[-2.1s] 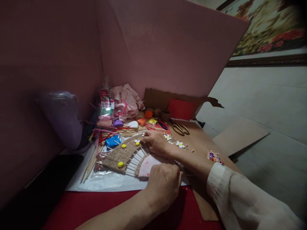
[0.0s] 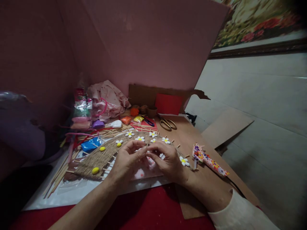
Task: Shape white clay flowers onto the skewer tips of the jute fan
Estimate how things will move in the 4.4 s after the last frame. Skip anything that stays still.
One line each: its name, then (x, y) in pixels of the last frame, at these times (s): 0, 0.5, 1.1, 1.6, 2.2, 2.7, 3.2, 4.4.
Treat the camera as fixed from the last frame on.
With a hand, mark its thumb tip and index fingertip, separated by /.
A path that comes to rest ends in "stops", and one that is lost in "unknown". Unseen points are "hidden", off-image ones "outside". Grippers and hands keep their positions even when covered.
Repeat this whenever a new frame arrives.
white clay lump: (142, 152) (142, 153) hidden hidden hidden hidden (137, 159) hidden
left hand: (148, 148)/(145, 146) (149, 153)/(144, 151) (144, 144)/(144, 148) (150, 150)/(147, 154) (148, 146)/(147, 157) (149, 148)/(146, 158) (145, 143)/(147, 150) (149, 147)/(149, 154)
right hand: (148, 153)/(146, 152) (148, 155)/(147, 155) (153, 146)/(149, 145) (149, 152)/(148, 151) (150, 152)/(150, 152) (149, 153)/(148, 149) (151, 151)/(150, 150) (151, 154)/(148, 151)

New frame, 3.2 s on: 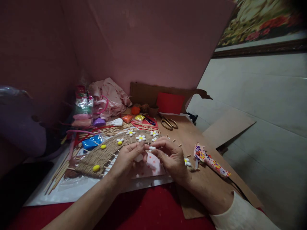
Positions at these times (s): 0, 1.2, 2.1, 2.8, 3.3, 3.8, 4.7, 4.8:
white clay lump: (139, 158) hidden hidden (139, 154) (138, 156) (142, 151) hidden hidden
left hand: (147, 141)/(149, 149) (150, 146)/(150, 152) (151, 147)/(148, 156) (150, 149)/(149, 153) (143, 148)/(146, 148) (145, 150)/(148, 144) (152, 150)/(152, 153) (151, 150)/(152, 152)

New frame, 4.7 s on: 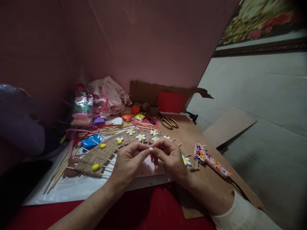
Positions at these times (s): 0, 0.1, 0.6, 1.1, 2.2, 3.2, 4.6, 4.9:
small white clay petal: (151, 149) (152, 149) (150, 149) (151, 148) (150, 151) (150, 150) (121, 142) (121, 143)
left hand: (152, 150)/(152, 152) (151, 149)/(152, 151) (151, 149)/(148, 152) (152, 147)/(148, 158) (151, 146)/(147, 155) (150, 145)/(147, 155) (156, 176)/(156, 178) (155, 176)/(156, 178)
right hand: (152, 149)/(153, 149) (153, 148)/(153, 148) (151, 150)/(150, 149) (150, 151)/(151, 146) (151, 153)/(149, 149) (151, 151)/(150, 149) (124, 141)/(124, 142) (124, 143)/(123, 143)

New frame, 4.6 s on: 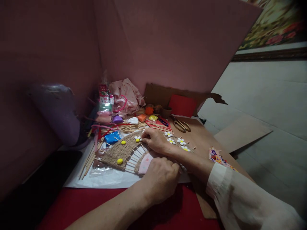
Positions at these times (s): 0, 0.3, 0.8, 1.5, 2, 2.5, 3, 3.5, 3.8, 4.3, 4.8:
white clay lump: hidden hidden hidden hidden hidden (159, 148) (170, 145) (166, 147) (168, 147) (164, 147) (161, 149)
left hand: (176, 173)/(175, 175) (175, 174)/(175, 175) (175, 173)/(174, 175) (176, 173)/(175, 176) (177, 171)/(175, 175) (165, 151)/(164, 144) (171, 144)/(169, 141) (169, 146)/(166, 144) (172, 144)/(168, 146) (170, 146)/(166, 145) (167, 150)/(164, 146)
right hand: (142, 139)/(142, 139) (142, 140)/(142, 140) (147, 139)/(141, 139) (148, 141)/(142, 141) (149, 142)/(143, 143) (168, 132)/(163, 130) (172, 147)/(169, 142) (171, 150)/(169, 149) (171, 149)/(171, 149) (170, 148)/(169, 148) (169, 153)/(169, 154)

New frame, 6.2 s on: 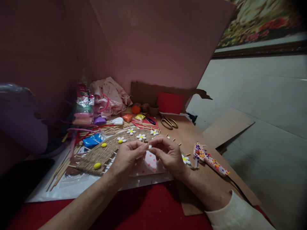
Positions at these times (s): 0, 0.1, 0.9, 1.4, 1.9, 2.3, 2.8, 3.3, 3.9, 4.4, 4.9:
white clay lump: hidden hidden (135, 146) (138, 152) hidden hidden hidden (137, 151) (138, 150) (142, 154) (141, 155)
left hand: (149, 144)/(147, 153) (148, 142)/(146, 153) (147, 144)/(146, 144) (146, 145)/(147, 142) (150, 144)/(148, 151) (150, 145)/(148, 150) (150, 146)/(147, 152) (142, 138)/(145, 143) (143, 139)/(144, 142) (148, 144)/(145, 149) (148, 145)/(143, 148)
right hand: (150, 148)/(150, 145) (150, 148)/(150, 146) (153, 147)/(153, 146) (152, 147)/(152, 146) (151, 148)/(150, 149) (151, 147)/(149, 148) (152, 151)/(147, 150) (151, 151)/(149, 149) (151, 149)/(149, 151) (148, 152)/(148, 153) (147, 155)/(145, 155)

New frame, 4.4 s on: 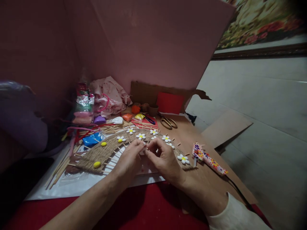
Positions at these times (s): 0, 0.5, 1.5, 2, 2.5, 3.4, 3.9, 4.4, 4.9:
white clay lump: (142, 153) (141, 154) (140, 157) stops
left hand: (147, 143)/(145, 148) (148, 144)/(143, 147) (148, 139)/(149, 151) (150, 142)/(149, 153) (151, 143)/(147, 155) (151, 143)/(147, 153) (149, 141)/(148, 152) (149, 142)/(146, 152) (150, 143)/(146, 155)
right hand: (148, 151)/(148, 152) (147, 154)/(145, 154) (150, 148)/(149, 146) (150, 148)/(151, 148) (149, 149)/(148, 145) (151, 148)/(149, 145) (151, 147)/(150, 148) (150, 147)/(149, 145) (150, 148)/(149, 145)

